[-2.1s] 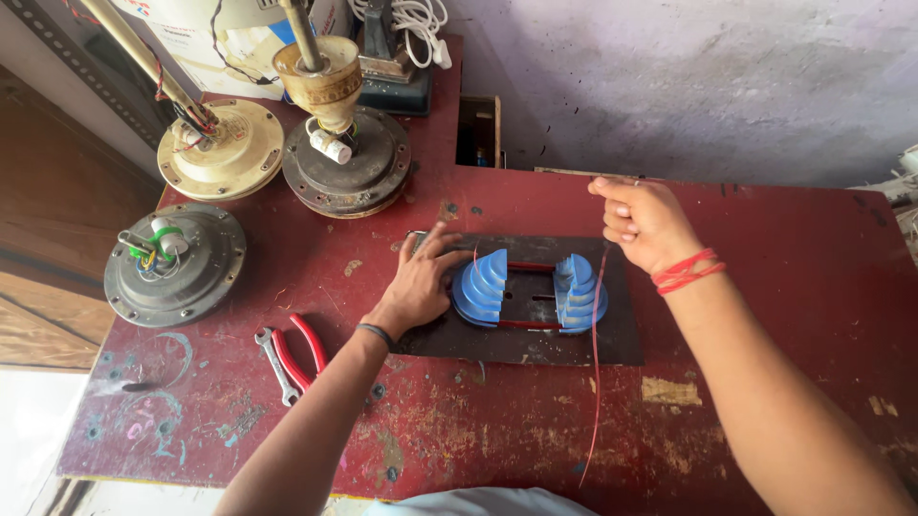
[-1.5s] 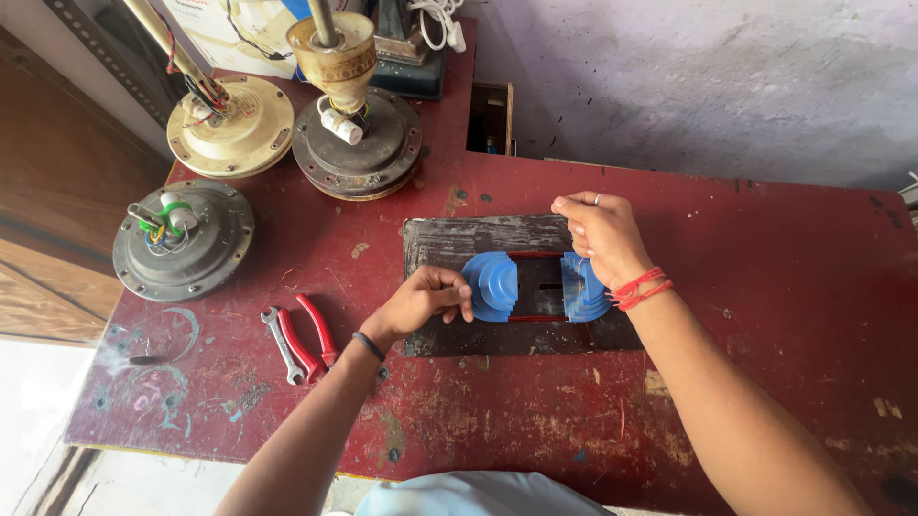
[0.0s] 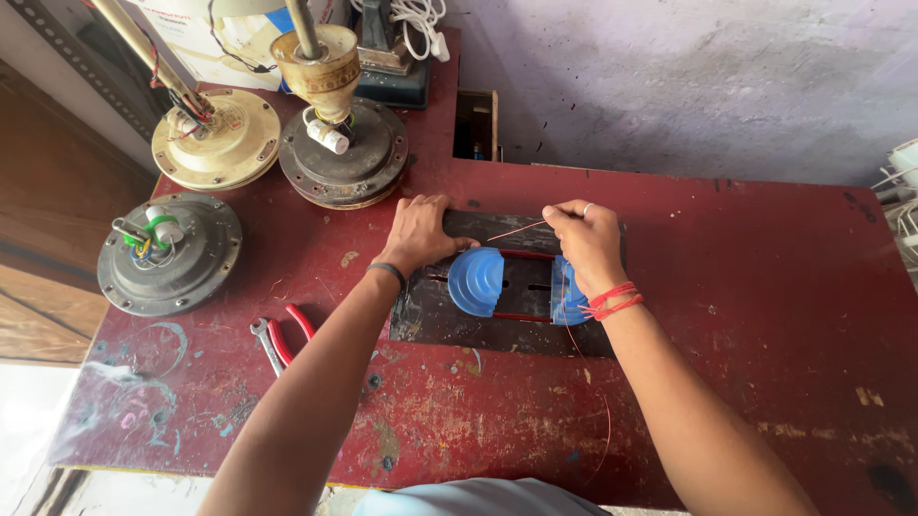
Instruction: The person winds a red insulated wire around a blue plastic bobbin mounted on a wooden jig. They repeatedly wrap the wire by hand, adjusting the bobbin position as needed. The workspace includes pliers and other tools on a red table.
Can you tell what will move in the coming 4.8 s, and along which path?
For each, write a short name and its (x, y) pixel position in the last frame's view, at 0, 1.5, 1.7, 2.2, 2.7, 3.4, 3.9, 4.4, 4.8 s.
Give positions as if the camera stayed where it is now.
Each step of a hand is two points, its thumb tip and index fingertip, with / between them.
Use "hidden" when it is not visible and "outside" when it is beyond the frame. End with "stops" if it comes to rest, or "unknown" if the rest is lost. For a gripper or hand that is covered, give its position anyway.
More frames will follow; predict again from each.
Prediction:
thin red wire: (552, 280) (604, 290) (577, 313) (521, 314) (523, 313) (452, 359) (511, 306) (474, 279) (469, 270)
left hand: (477, 248)/(451, 208) (474, 253)/(436, 220) (471, 250)/(432, 224) (467, 246)/(433, 226) (491, 323)/(477, 253) (463, 326)/(479, 248) (457, 322)/(484, 262) (448, 324)/(462, 299) (441, 323)/(453, 326)
right hand: (549, 214)/(547, 215) (606, 280)/(603, 279) (577, 317)/(583, 297) (477, 354)/(529, 315) (474, 357)/(528, 315) (425, 415)/(442, 377) (527, 299)/(526, 300) (484, 244)/(486, 242) (483, 242)/(487, 243)

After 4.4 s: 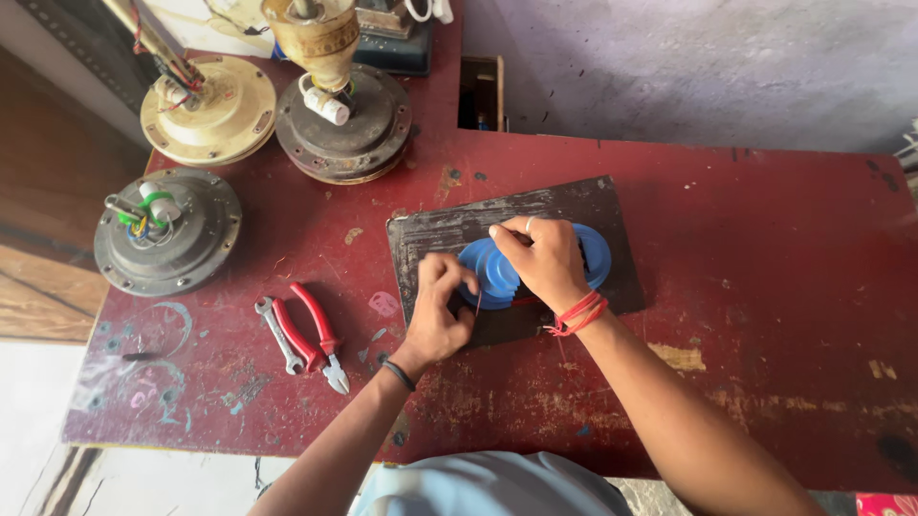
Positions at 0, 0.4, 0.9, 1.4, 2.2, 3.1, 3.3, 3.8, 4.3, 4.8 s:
dark wooden jig with blue bobbin: (516, 262) (517, 267) (523, 280) (520, 278) (521, 279) (526, 279) (525, 280) stops
thin red wire: (483, 265) (479, 256) (476, 244) (550, 239) (588, 298) (616, 262) (623, 291) (609, 288) (605, 309) (523, 320)
left hand: (456, 311)/(471, 286) (450, 311)/(462, 314) (446, 259)/(447, 268) (451, 263)/(448, 275) (501, 239)/(486, 207) (509, 237)/(485, 215) (499, 228)/(481, 215) (505, 324)/(497, 246) (501, 323)/(489, 249) (503, 320)/(488, 249)
right hand: (494, 230)/(496, 227) (493, 227)/(498, 229) (493, 235)/(504, 248) (521, 227)/(547, 226) (541, 221)/(558, 232) (613, 259)/(623, 263) (630, 278)/(634, 269) (622, 271)/(619, 265) (605, 310)/(609, 287) (504, 347)/(523, 324)

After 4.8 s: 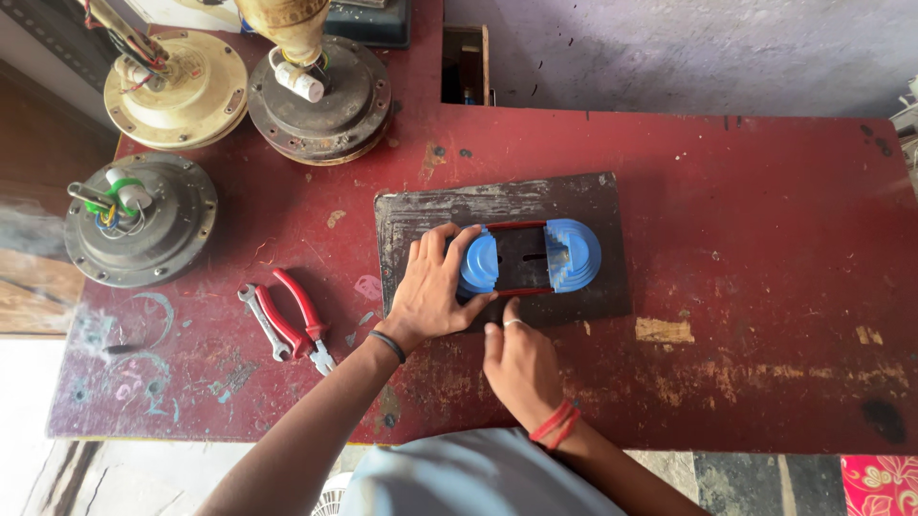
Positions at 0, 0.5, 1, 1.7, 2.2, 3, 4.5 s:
dark wooden jig with blue bobbin: (505, 254) (505, 265) (509, 279) (484, 230) (480, 225) (485, 231) (510, 234)
thin red wire: (511, 297) (464, 331) (473, 350) (493, 274) (447, 216) (444, 182) (550, 230)
left hand: (490, 298)/(473, 225) (480, 315)/(472, 228) (465, 312)/(467, 238) (459, 280)/(434, 210) (449, 290)/(456, 283) (412, 234)/(414, 229) (448, 197)/(401, 159)
right hand: (491, 325)/(510, 301) (430, 380)/(456, 351) (473, 400)/(472, 380) (516, 270)/(509, 277) (447, 171)/(449, 169) (455, 161)/(459, 160) (517, 140)/(513, 155)

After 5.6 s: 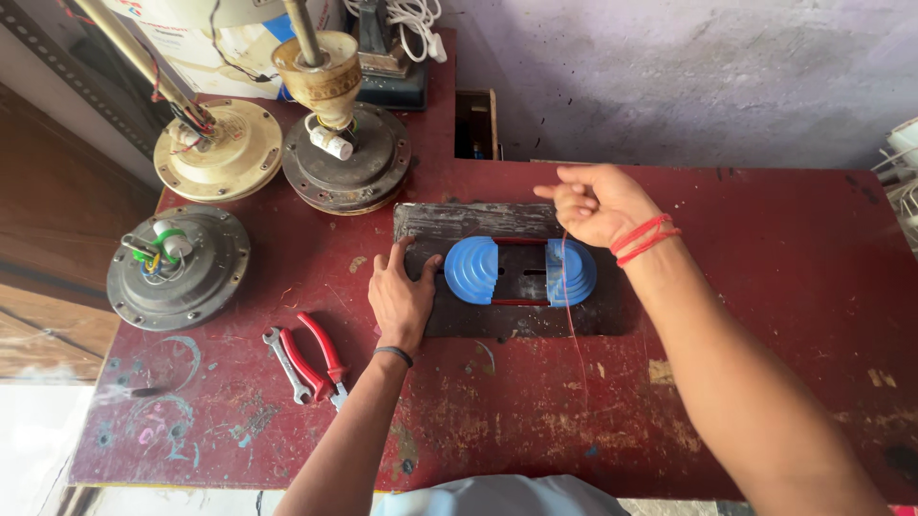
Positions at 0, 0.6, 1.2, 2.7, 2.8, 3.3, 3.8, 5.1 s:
thin red wire: (565, 280) (571, 305) (569, 322) (588, 311) (565, 310) (473, 339) (501, 384) (483, 355)
left hand: (437, 259)/(410, 237) (466, 301)/(462, 239) (488, 322)/(490, 241) (494, 310)/(483, 234) (495, 307)/(482, 234) (513, 325)/(480, 235) (489, 312)/(485, 242) (486, 308)/(474, 242)
right hand: (561, 174)/(540, 192) (570, 197)/(573, 199) (575, 200)/(579, 203) (589, 327)/(593, 296) (559, 341)/(571, 310) (441, 373)/(466, 350) (496, 423)/(488, 411) (482, 365)/(489, 362)

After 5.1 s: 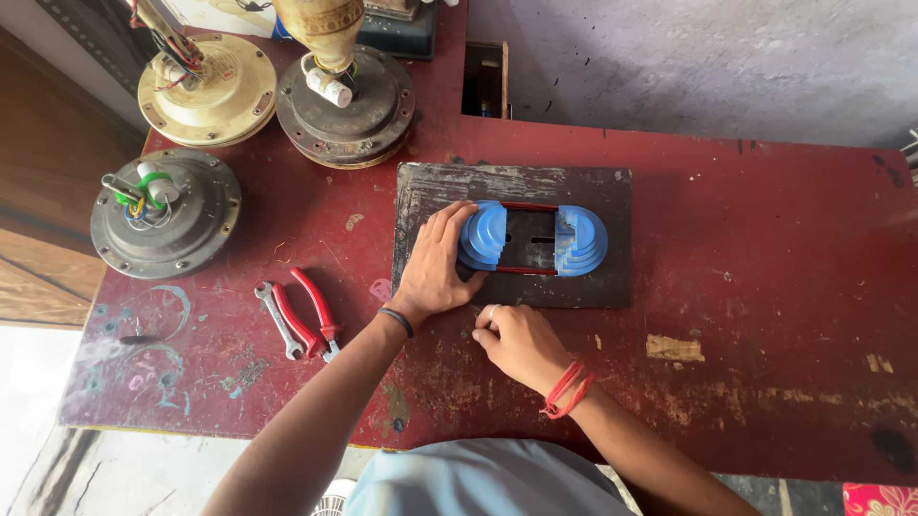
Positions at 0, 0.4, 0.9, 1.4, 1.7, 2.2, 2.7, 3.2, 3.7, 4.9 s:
thin red wire: (476, 322) (484, 277) (458, 244) (448, 239) (471, 201) (454, 194) (553, 178) (607, 231) (504, 279) (471, 265)
left hand: (483, 275)/(473, 205) (463, 271)/(464, 214) (461, 277)/(459, 253) (442, 249)/(432, 256) (442, 234)/(432, 241) (459, 250)/(454, 218) (495, 276)/(461, 211) (492, 273)/(460, 209) (497, 275)/(459, 208) (459, 283)/(463, 281)
right hand: (475, 332)/(482, 330) (492, 267)/(506, 267) (462, 239)/(471, 238) (452, 232)/(462, 223) (476, 200)/(482, 195) (452, 175)/(481, 165) (539, 175)/(554, 168) (606, 213)/(605, 208) (497, 302)/(506, 283) (474, 258)/(485, 257)

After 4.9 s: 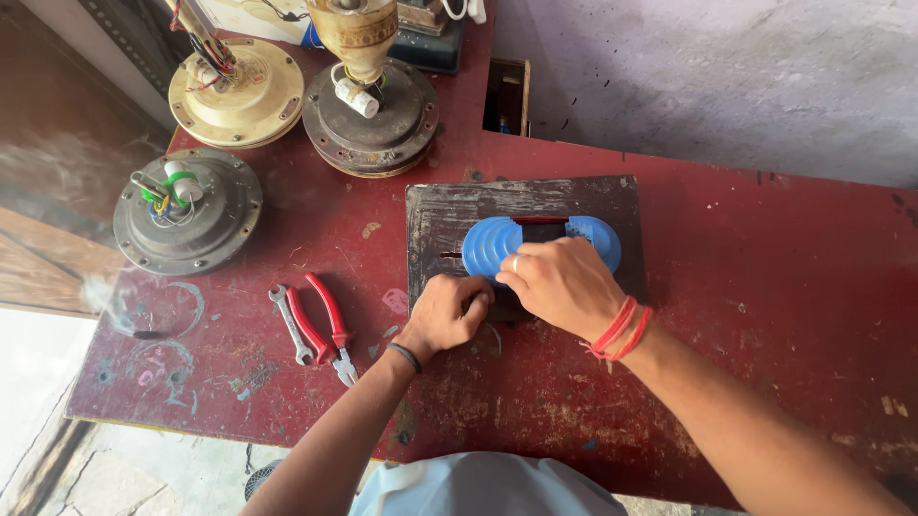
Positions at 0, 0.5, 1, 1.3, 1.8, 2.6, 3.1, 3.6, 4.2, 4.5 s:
thin red wire: (496, 282) (472, 245) (555, 273) (593, 263) (598, 261) (661, 289) (657, 264) (557, 305) (491, 332) (497, 334)
left hand: (482, 299)/(486, 296) (468, 267)/(470, 268) (463, 258)/(463, 253) (506, 298)/(477, 231) (513, 292)/(479, 230) (516, 294)/(478, 226) (521, 293)/(479, 227) (522, 292)/(480, 226) (514, 313)/(482, 228) (489, 309)/(496, 294)
right hand: (502, 276)/(512, 275) (479, 237)/(488, 232) (484, 222)/(497, 208) (532, 208)/(547, 207) (576, 185)/(577, 188) (587, 200)/(610, 200) (653, 252)/(653, 253) (551, 324)/(563, 304) (474, 355)/(489, 338) (505, 346)/(505, 333)

